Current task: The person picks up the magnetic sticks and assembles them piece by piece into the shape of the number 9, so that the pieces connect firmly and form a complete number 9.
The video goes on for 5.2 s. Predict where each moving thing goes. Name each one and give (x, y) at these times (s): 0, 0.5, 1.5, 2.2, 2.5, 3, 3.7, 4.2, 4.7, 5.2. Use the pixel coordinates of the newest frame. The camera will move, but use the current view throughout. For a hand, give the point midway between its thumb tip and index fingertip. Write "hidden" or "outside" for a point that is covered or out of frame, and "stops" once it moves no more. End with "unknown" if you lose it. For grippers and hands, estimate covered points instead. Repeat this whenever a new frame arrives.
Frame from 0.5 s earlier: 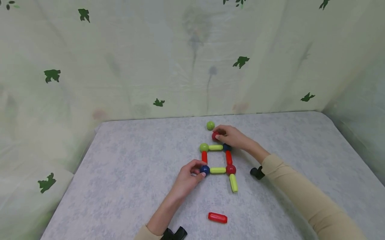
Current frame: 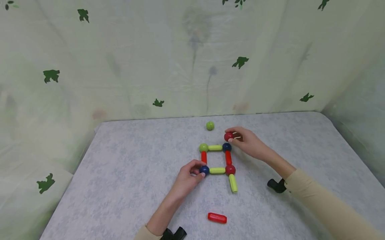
red magnetic ball: (229, 137) (242, 166) (237, 198) stops
red magnetic stick: (217, 218) (217, 218) (217, 218) (217, 218) (217, 218) (216, 203) (222, 200) stops
left hand: (199, 169) (200, 169) (200, 169) (197, 171) (210, 202) (211, 206) (216, 202) (202, 185) (185, 151) (191, 132)
right hand: (222, 137) (235, 167) (226, 198) stops

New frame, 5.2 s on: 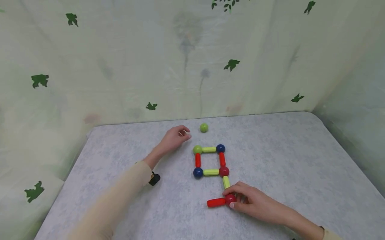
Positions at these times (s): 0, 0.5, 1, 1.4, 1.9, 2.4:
green magnetic ball: (204, 128) (204, 128) (200, 129) (188, 135) (176, 161) (188, 195)
left hand: (185, 135) (197, 125) (194, 128) (182, 134) (172, 161) (184, 194)

